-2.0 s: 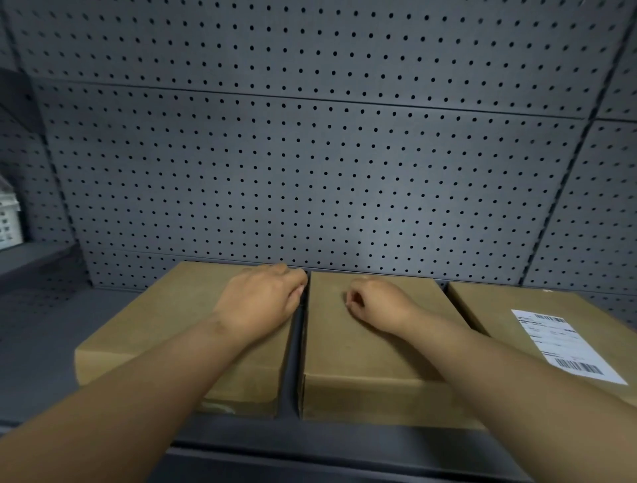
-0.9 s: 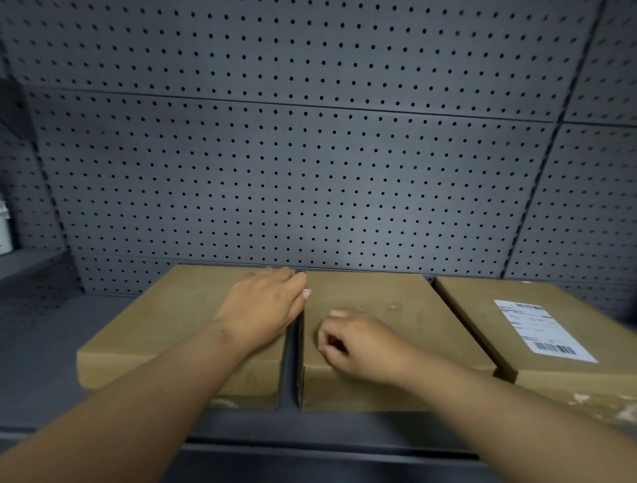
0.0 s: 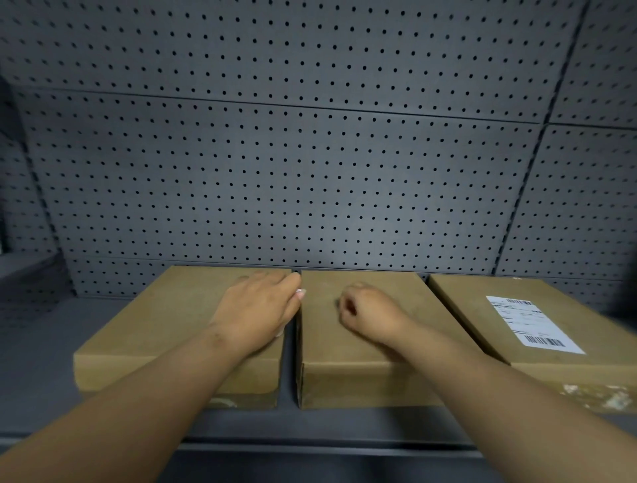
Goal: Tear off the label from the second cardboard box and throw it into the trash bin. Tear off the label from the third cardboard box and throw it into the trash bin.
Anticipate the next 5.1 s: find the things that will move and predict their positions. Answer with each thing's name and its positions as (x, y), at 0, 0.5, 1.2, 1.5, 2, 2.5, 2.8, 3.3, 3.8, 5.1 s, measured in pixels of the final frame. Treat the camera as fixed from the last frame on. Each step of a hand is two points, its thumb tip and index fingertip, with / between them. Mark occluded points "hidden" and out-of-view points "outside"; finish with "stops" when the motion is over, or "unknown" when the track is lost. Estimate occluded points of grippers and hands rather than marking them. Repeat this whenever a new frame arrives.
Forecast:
crumpled white shipping label: hidden (273, 329) (286, 325) (334, 296) (532, 242) outside outside outside outside hidden
left hand: (303, 287)/(290, 293) (295, 281)/(283, 290) (305, 277)/(289, 286) (341, 265)/(324, 277) (522, 244)/(515, 246) outside outside outside outside (575, 213)/(552, 214)
right hand: (343, 306)/(343, 309) (323, 300)/(325, 303) (331, 340)/(329, 341) (420, 288)/(422, 296) (598, 246)/(603, 258) outside outside outside outside (632, 206)/(623, 213)

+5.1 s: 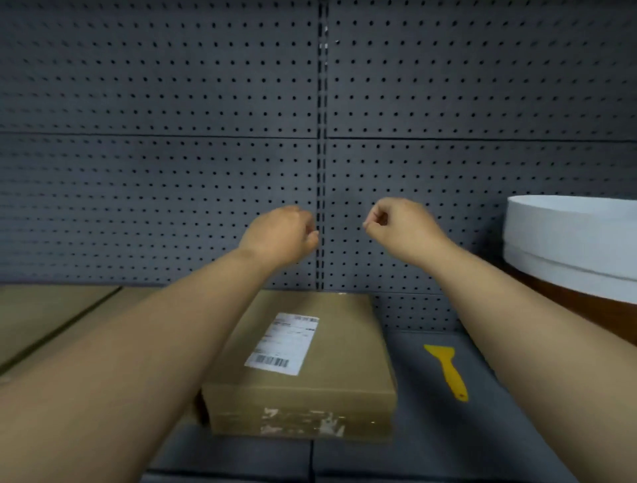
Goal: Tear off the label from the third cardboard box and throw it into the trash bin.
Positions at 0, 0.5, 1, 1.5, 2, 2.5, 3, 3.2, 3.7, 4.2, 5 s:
small white label scrap: hidden hidden hidden hidden hidden hidden hidden hidden hidden (323, 294) (259, 295)
left hand: (317, 228)/(308, 228) (244, 309)/(246, 308) (245, 332)/(254, 326) (245, 331)/(255, 327) (246, 330)/(259, 323) (246, 331)/(263, 322) (247, 332)/(264, 321) (247, 331)/(264, 321) (246, 333)/(262, 323) (248, 331)/(264, 321) (257, 285)/(263, 277)
right hand: (367, 219)/(368, 227) (310, 300)/(310, 309) (310, 306)/(315, 322) (289, 302)/(283, 313) (292, 303)/(285, 313) (280, 309)/(282, 316) (293, 299)/(287, 308) (275, 313)/(278, 309) (275, 308)/(282, 313) (325, 284)/(324, 294) (258, 287)/(252, 284)

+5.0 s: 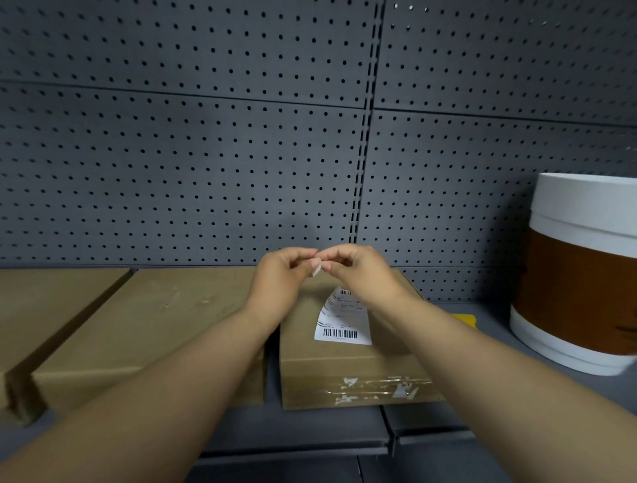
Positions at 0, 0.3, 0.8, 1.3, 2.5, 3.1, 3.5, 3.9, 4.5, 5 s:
white barcode shipping label: (343, 317) (343, 317) (343, 324) (372, 232) (340, 271) hidden hidden hidden hidden (295, 270)
small white label scrap: (317, 269) (297, 260) hidden hidden hidden hidden hidden hidden hidden hidden
left hand: (316, 259)/(318, 251) (299, 258)/(305, 250) (312, 304)/(303, 300) (313, 304)/(308, 303) (334, 241)/(310, 262) (291, 266)/(285, 262) (292, 267)/(292, 263) (292, 264)/(291, 254) (284, 260)/(290, 245) (295, 261)/(291, 257)
right hand: (318, 261)/(310, 258) (340, 261)/(336, 236) (325, 302)/(325, 301) (413, 222)/(400, 225) (367, 227)/(358, 217) (337, 306)/(336, 310) (327, 298)/(330, 304) (329, 291)/(333, 299) (336, 295)/(340, 302) (344, 293)/(346, 297)

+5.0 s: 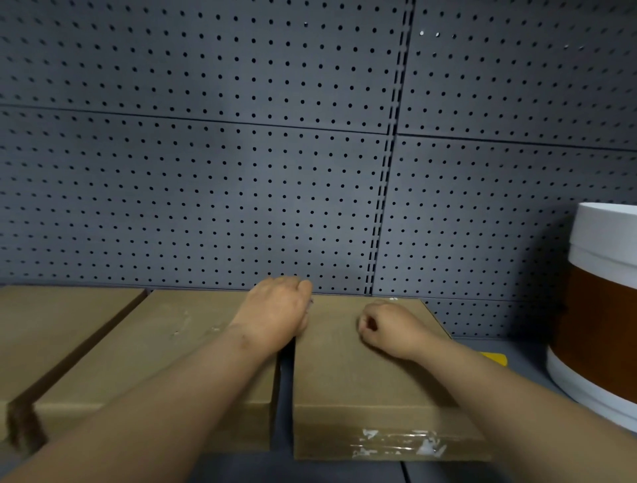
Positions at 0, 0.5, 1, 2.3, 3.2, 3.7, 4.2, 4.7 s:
white barcode shipping label: (311, 302) (307, 303) (300, 302) hidden hidden (338, 293) (524, 214) outside
left hand: (311, 292)/(307, 286) (308, 295)/(303, 286) (301, 295)/(295, 286) (317, 300)/(312, 289) (301, 302)/(295, 286) (342, 295)/(335, 280) (528, 218)/(508, 210) outside
right hand: (362, 326)/(364, 331) (361, 327)/(363, 332) (371, 330)/(375, 338) (395, 335)/(399, 343) (364, 321)/(366, 331) (419, 348)/(421, 352) (605, 223)/(616, 229) outside

